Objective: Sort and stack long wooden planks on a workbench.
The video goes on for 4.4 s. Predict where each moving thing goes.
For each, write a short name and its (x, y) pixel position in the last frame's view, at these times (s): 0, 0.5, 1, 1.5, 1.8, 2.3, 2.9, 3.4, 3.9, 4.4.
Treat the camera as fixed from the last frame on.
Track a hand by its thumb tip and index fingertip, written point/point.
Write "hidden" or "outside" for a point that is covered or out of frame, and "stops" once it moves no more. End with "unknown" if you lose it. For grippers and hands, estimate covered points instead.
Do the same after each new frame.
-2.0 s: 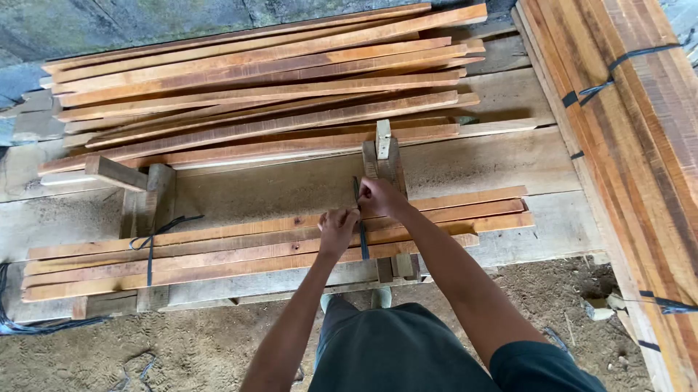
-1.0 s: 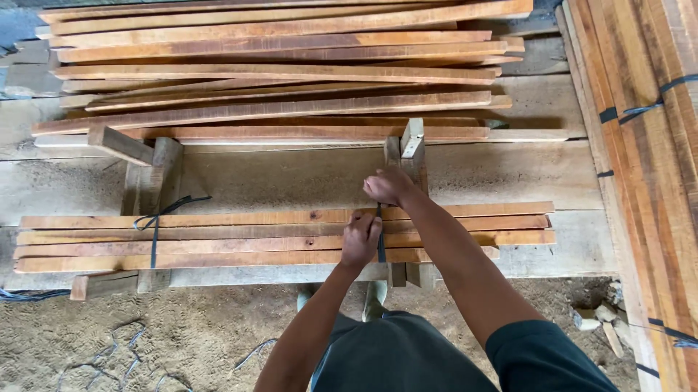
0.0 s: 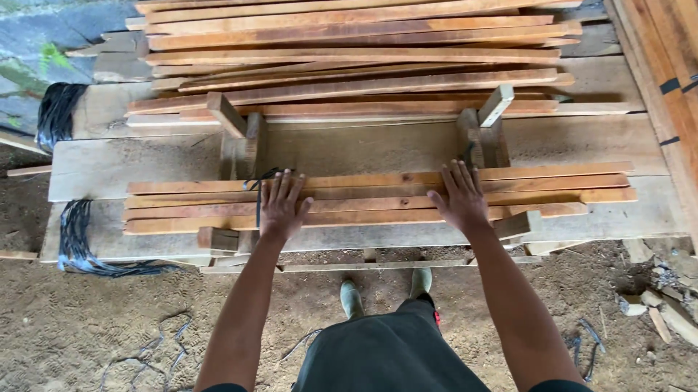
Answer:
strapped bundle of wooden planks: (376, 201) (363, 201) (365, 188) (364, 167) stops
left hand: (311, 200)/(303, 177) (280, 227)/(291, 188) (277, 210)/(296, 170) (276, 182)/(277, 150) (288, 176)/(274, 149) (331, 176)/(308, 157) (330, 177)/(310, 157) (287, 180)/(262, 160) stops
right hand: (429, 192)/(443, 167) (445, 221)/(432, 178) (460, 207)/(434, 167) (455, 175)/(460, 140) (430, 174)/(455, 137) (383, 173)/(408, 154) (381, 173)/(405, 155) (423, 176)/(447, 155) (427, 179)/(451, 159) (422, 167)/(448, 149)

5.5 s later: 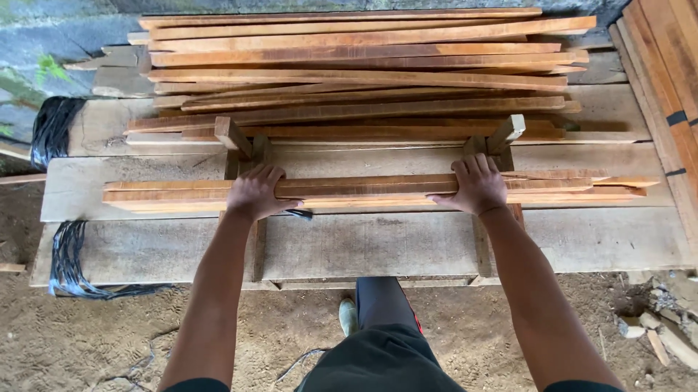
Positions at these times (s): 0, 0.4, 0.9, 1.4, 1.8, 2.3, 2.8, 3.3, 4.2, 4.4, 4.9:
left hand: (297, 202)/(279, 177) (302, 208)/(284, 187) (327, 198)/(311, 173) (325, 200)/(303, 181) (324, 202)/(306, 180) (435, 205)/(425, 179) (420, 201)/(410, 178) (513, 204)/(503, 176) (504, 202)/(503, 175) (506, 201)/(500, 175) (446, 199)/(453, 174)
right hand: (431, 190)/(457, 170) (433, 197)/(456, 179) (433, 193)/(455, 173) (434, 196)/(461, 177) (434, 199)/(461, 180) (459, 212)/(455, 176) (565, 195)/(580, 169) (567, 203)/(583, 168) (568, 204)/(574, 179) (538, 201)/(545, 180) (544, 199)/(554, 176)

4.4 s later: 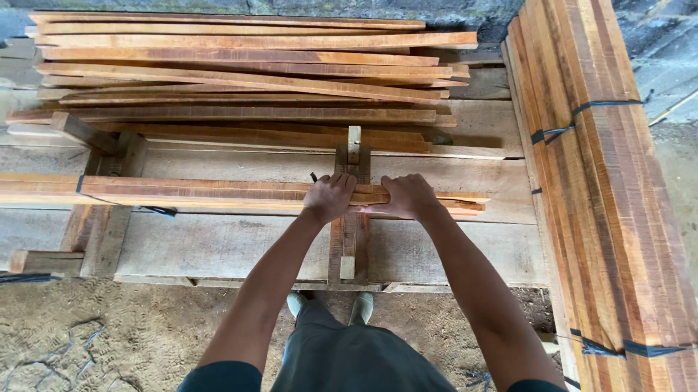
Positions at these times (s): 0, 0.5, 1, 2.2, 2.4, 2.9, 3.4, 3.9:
strapped bundle of wooden planks: (213, 194) (202, 192) (221, 193) (215, 194) (207, 194) (183, 197) (174, 198) (166, 198)
left hand: (357, 210)/(347, 184) (302, 205)/(304, 180) (207, 206)/(204, 178) (170, 200)/(162, 169) (106, 202)/(95, 171) (75, 206)/(56, 178) (54, 199)/(41, 175) outside
right hand: (371, 211)/(388, 191) (374, 209)/(390, 188) (319, 217)/(336, 183) (247, 205)/(272, 185) (212, 207)/(241, 188) (139, 207)/(173, 187) (150, 205)/(182, 187) (87, 201)/(113, 179)

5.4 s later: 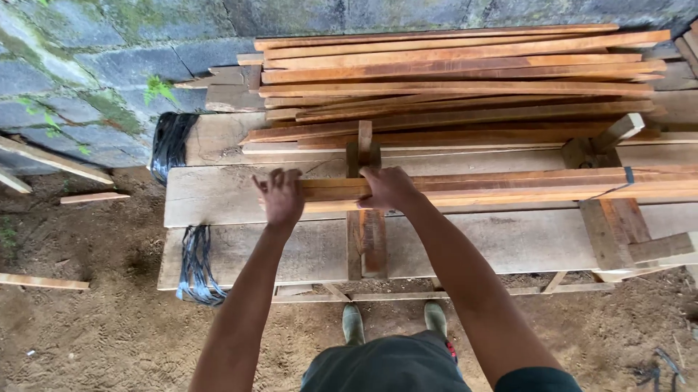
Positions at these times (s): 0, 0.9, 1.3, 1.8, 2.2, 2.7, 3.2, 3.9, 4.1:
strapped bundle of wooden planks: (507, 186) (495, 189) (495, 188) (497, 192) (498, 204) (500, 209) (495, 199) (488, 196) (489, 193)
left hand: (297, 182)/(300, 175) (436, 200)/(417, 173) (429, 201)/(415, 181) (432, 206)/(408, 185) (433, 221)/(412, 201) (437, 218)/(413, 194) (425, 202)/(410, 175) (470, 201)/(459, 174) (430, 201)/(416, 173)
right hand: (358, 206)/(368, 177) (521, 201)/(526, 177) (534, 199)/(544, 180) (537, 200)/(547, 182) (542, 212)/(553, 195) (542, 215)/(551, 191) (527, 203)/(538, 171) (484, 205)/(486, 175) (525, 199)/(527, 170)

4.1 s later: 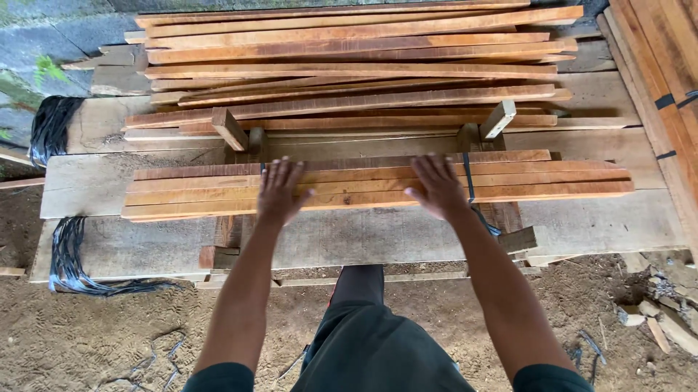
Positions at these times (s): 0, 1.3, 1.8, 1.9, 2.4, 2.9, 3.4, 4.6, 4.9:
strapped bundle of wooden planks: (373, 184) (371, 187) (378, 194) (378, 191) (381, 172) (381, 172) (380, 173) (378, 193) (378, 185)
left hand: (313, 192)/(300, 162) (279, 210)/(302, 176) (273, 213)/(302, 181) (274, 203)/(296, 180) (289, 192)/(279, 157) (336, 188)/(325, 158) (340, 188)/(324, 161) (343, 189)/(331, 166) (343, 187)/(332, 163)
right hand: (407, 191)/(413, 161) (444, 204)/(433, 165) (464, 208)/(439, 175) (472, 207)/(448, 182) (451, 189)/(458, 154) (418, 181)/(441, 155) (415, 181)/(440, 160) (412, 182)/(425, 159) (413, 173)/(425, 157)

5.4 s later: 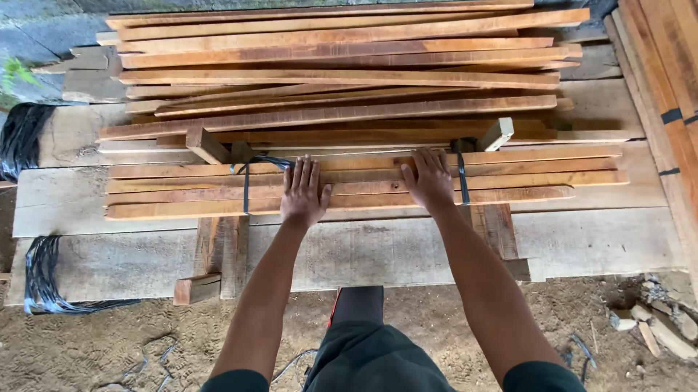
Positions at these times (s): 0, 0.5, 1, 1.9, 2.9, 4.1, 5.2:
strapped bundle of wooden planks: (365, 182) (366, 174) (366, 178) (401, 136) outside outside outside
left hand: (328, 187)/(316, 161) (328, 191)/(321, 171) (300, 197)/(299, 209) (290, 133)/(291, 126) (639, 185)/(618, 176) outside outside
right hand: (402, 166)/(411, 152) (396, 161)/(409, 146) (374, 155)/(393, 168) (441, 102)/(464, 123) outside outside outside

